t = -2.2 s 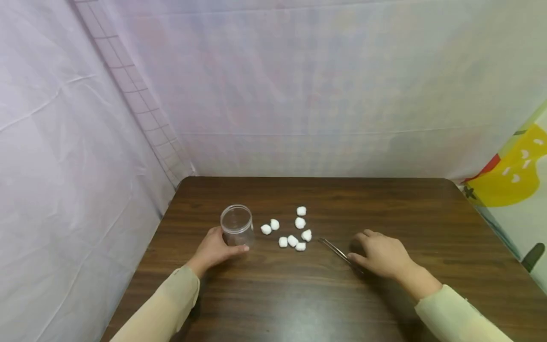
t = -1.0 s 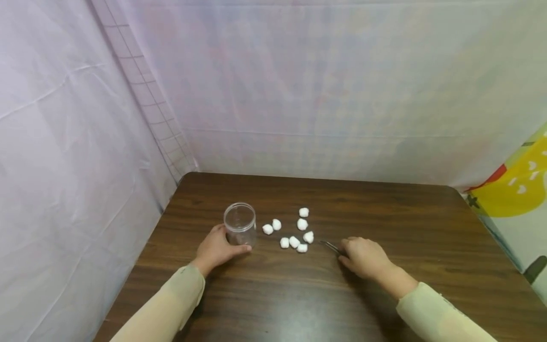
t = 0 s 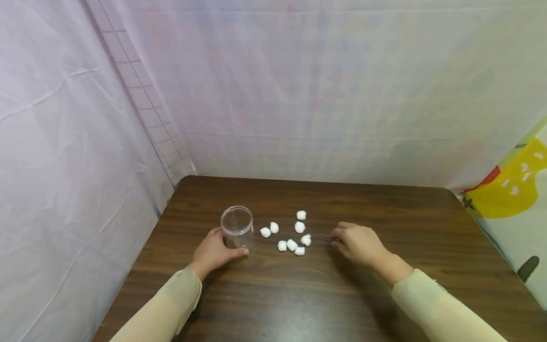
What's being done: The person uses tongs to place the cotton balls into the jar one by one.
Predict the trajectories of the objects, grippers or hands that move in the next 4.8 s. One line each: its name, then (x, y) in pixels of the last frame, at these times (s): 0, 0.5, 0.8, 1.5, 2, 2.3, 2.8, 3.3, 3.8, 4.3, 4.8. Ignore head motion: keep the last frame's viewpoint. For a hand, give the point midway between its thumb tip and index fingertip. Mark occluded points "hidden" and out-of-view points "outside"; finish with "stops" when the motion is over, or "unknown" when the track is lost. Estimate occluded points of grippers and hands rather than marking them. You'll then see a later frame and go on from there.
metal tongs: (324, 237) (322, 238) (322, 239) (322, 239) (324, 238) (325, 235) (313, 223) (279, 204) (255, 212) (256, 213) (294, 213)
white cotton ball: (306, 239) (306, 239) (306, 239) (306, 240) (307, 239) (309, 236) (296, 225) (260, 207) (239, 216) (251, 234) (251, 234)
right hand: (338, 239) (335, 239) (335, 240) (335, 240) (337, 238) (338, 235) (325, 223) (293, 205) (271, 209) (271, 211) (308, 214)

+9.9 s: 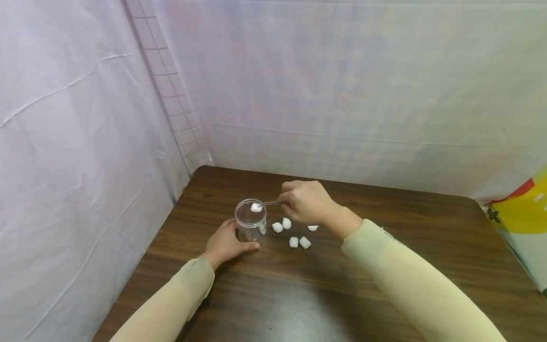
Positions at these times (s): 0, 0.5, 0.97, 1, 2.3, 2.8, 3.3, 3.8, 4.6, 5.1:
metal tongs: (273, 203) (271, 208) (275, 205) (276, 205) (326, 239) (322, 239) stops
white cotton ball: (256, 207) (258, 237) stops
right hand: (290, 203) (286, 207) (292, 206) (293, 206) (339, 239) (336, 241) stops

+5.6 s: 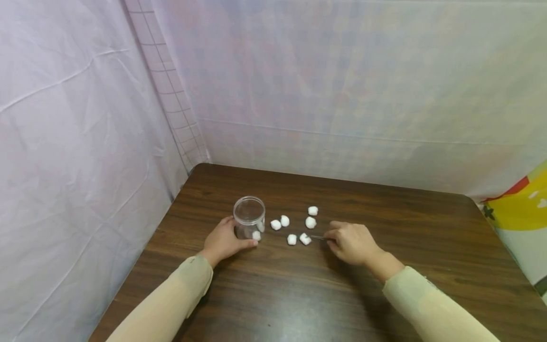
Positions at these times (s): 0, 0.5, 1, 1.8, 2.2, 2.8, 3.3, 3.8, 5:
metal tongs: (321, 237) (325, 236) (319, 220) (275, 199) (268, 204) (268, 206) (276, 206) (309, 221) (314, 237)
white cotton ball: (305, 238) (309, 237) (303, 222) (258, 202) (253, 208) (251, 222) stops
right hand: (334, 238) (338, 235) (333, 222) (291, 199) (285, 204) (285, 205) (292, 206) (324, 222) (327, 238)

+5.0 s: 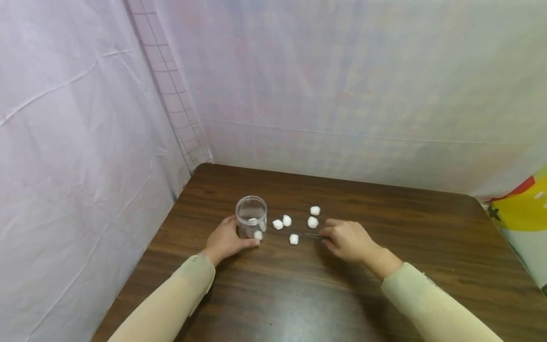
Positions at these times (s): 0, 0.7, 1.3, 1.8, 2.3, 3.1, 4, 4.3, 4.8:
metal tongs: (315, 237) (309, 237) (309, 238) (309, 238) (312, 235) (322, 226) (299, 201) (284, 197) (272, 204)
white cotton ball: (294, 238) (294, 238) (294, 238) (294, 239) (296, 237) (306, 228) (282, 204) (267, 201) (256, 208)
right hand: (329, 237) (323, 238) (322, 239) (322, 239) (324, 235) (336, 228) (313, 202) (299, 198) (288, 203)

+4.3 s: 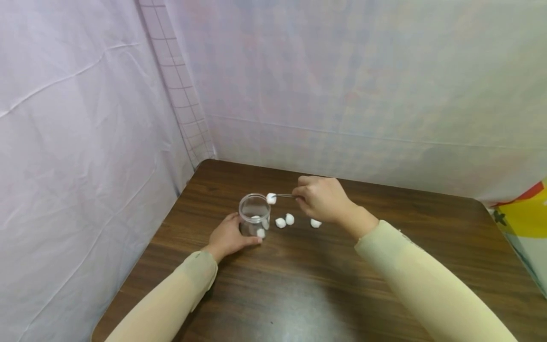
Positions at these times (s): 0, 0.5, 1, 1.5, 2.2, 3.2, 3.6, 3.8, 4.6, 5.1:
metal tongs: (288, 196) (275, 202) (275, 204) (299, 204) (338, 223) (332, 221) stops
white cotton ball: (271, 199) (259, 206) (258, 225) stops
right hand: (303, 196) (292, 202) (292, 204) (312, 205) (348, 224) (345, 223) stops

